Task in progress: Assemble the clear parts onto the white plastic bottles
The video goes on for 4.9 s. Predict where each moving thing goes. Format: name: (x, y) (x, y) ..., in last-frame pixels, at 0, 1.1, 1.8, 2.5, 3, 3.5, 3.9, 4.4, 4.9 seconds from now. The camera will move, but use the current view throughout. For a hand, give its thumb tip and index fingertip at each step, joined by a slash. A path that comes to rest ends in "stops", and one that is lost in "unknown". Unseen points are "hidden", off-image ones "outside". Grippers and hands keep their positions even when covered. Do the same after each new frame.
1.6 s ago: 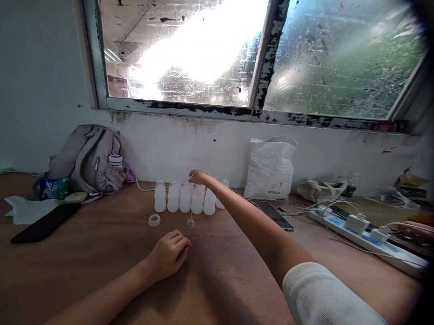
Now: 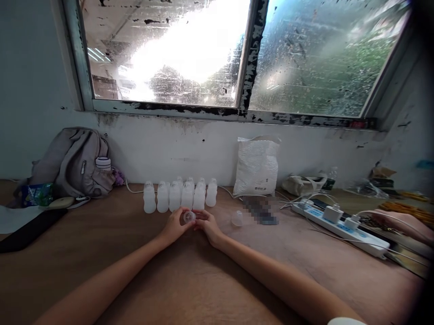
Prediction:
right hand: (195, 222)/(193, 211) (199, 222)/(193, 217) (192, 218)/(192, 216) (194, 218)/(193, 218) stops

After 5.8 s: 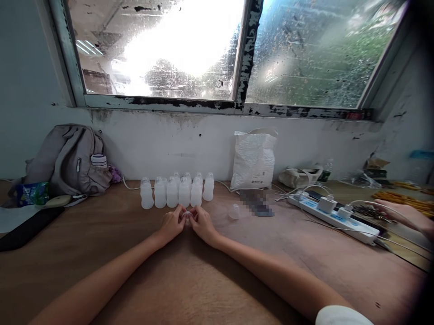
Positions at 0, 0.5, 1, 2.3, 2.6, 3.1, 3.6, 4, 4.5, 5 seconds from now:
white plastic baby bottle: hidden hidden hidden hidden hidden hidden (159, 185) (167, 162) (193, 202) (201, 215)
white screw collar ring: (187, 215) (183, 217) (184, 216) (189, 214) (190, 217) (189, 218) (190, 219) (190, 219) (205, 190) (201, 197)
clear silicone nipple: (187, 215) (184, 218) (186, 218) (190, 215) (190, 219) (187, 219) (188, 219) (188, 219) (207, 187) (201, 190)
left hand: (186, 216)/(187, 214) (183, 217)/(184, 215) (184, 215)/(184, 212) (194, 218)/(192, 216) (187, 212)/(189, 204) (165, 163)/(164, 163) (167, 172)/(165, 171) (164, 151)/(161, 155) (198, 193)/(194, 190) (207, 211)/(201, 201)
right hand: (191, 215)/(190, 216) (189, 217)/(187, 218) (191, 213)/(190, 212) (194, 208)/(193, 213) (193, 213)/(190, 213) (192, 218)/(189, 213) (193, 219)/(190, 213) (192, 219)/(190, 213) (208, 185)/(208, 183) (203, 196)/(201, 192)

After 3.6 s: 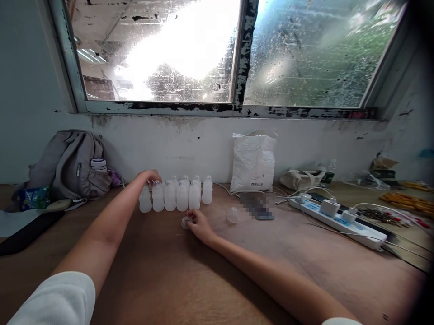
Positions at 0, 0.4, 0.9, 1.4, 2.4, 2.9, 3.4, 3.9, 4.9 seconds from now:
white plastic baby bottle: (157, 188) (163, 165) (188, 206) (197, 218) (192, 222) stops
white screw collar ring: (186, 222) (186, 222) (201, 193) (196, 200) (195, 203) (193, 201) (195, 202) stops
clear silicone nipple: (185, 223) (185, 223) (203, 190) (197, 193) (196, 196) (194, 195) (195, 196) stops
left hand: (164, 175)/(163, 174) (161, 155)/(157, 159) (193, 197)/(189, 193) (203, 215)/(198, 204) (201, 224)/(200, 220) (199, 221)/(199, 219) (199, 223)/(198, 220) stops
right hand: (189, 222)/(186, 217) (189, 222)/(186, 216) (203, 189)/(204, 186) (198, 200)/(197, 195) (201, 203)/(192, 196) (197, 202)/(191, 196) (198, 202)/(192, 195) (203, 206)/(193, 197) (195, 203)/(195, 202)

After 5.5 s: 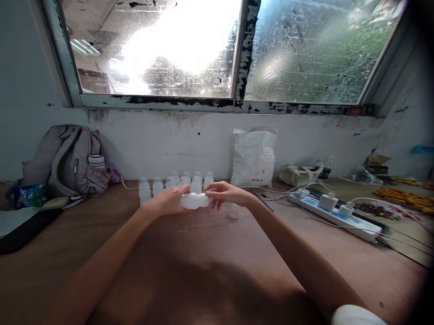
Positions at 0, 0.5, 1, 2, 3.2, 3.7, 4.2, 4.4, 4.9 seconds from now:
white plastic baby bottle: (191, 201) (189, 198) (189, 198) (189, 201) (190, 203) (190, 206) (199, 212) (206, 214) (197, 217)
white screw collar ring: (204, 200) (203, 194) (203, 195) (204, 199) (204, 202) (203, 206) (208, 214) (215, 213) (207, 223)
left hand: (191, 212)/(189, 199) (191, 209)/(185, 202) (190, 209)/(184, 202) (188, 212)/(187, 203) (190, 214)/(187, 205) (189, 214)/(192, 205) (198, 221)/(199, 212) (199, 220)/(203, 209) (190, 216)/(198, 208)
right hand: (208, 195)/(204, 197) (208, 201)/(200, 190) (206, 202)/(199, 190) (207, 202)/(202, 193) (203, 195)/(202, 202) (200, 219)/(203, 222) (212, 225)/(209, 216) (217, 225)/(218, 222) (207, 232)/(206, 229)

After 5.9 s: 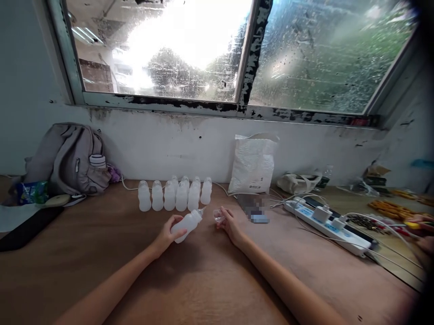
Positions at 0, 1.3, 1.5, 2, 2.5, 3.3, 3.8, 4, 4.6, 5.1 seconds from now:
white plastic baby bottle: (183, 228) (182, 230) (180, 231) (180, 229) (180, 230) (181, 256) (181, 269) (181, 257) (190, 245) (188, 233)
white screw collar ring: (196, 217) (199, 230) (198, 232) (196, 230) (197, 230) (209, 257) (208, 270) (206, 257) (205, 245) (198, 225)
clear silicone nipple: (202, 211) (205, 230) (204, 233) (204, 229) (204, 231) (218, 257) (216, 270) (213, 257) (211, 244) (202, 222)
clear dome cap: (219, 216) (207, 230) (206, 233) (205, 228) (205, 229) (218, 257) (219, 276) (215, 261) (211, 245) (201, 223)
left hand: (185, 228)/(184, 220) (182, 227)/(182, 224) (182, 226)/(181, 225) (180, 223)/(179, 223) (181, 224)/(180, 224) (180, 248)/(181, 243) (177, 263)/(177, 261) (179, 245)/(179, 246) (195, 255)/(192, 240) (189, 245)/(191, 228)
right hand: (222, 208)/(219, 211) (206, 227)/(204, 223) (205, 227)/(200, 227) (203, 238)/(200, 222) (206, 232)/(201, 223) (210, 226)/(205, 242) (205, 239)/(205, 258) (202, 230)/(204, 243) (202, 226)/(203, 235) (208, 216)/(202, 220)

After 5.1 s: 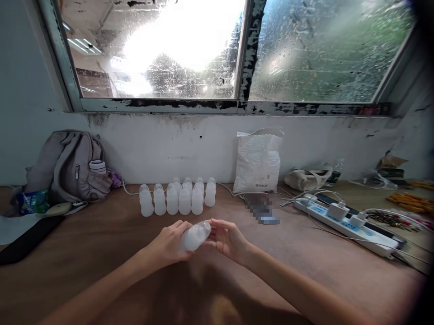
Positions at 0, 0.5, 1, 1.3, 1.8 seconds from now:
white plastic baby bottle: (193, 239) (192, 240) (193, 240) (161, 157) (165, 191)
white screw collar ring: (203, 230) (192, 225) (191, 223) (157, 142) hidden
clear silicone nipple: (207, 226) (192, 217) (190, 216) (155, 135) hidden
clear dome cap: (206, 227) (192, 218) (190, 216) (155, 136) (165, 178)
left hand: (194, 253)/(196, 233) (200, 253)/(191, 224) (199, 217)/(196, 211) (161, 135)/(157, 133) (170, 177)/(167, 176)
right hand: (213, 220)/(207, 224) (212, 226)/(210, 228) (209, 231)/(209, 231) stops

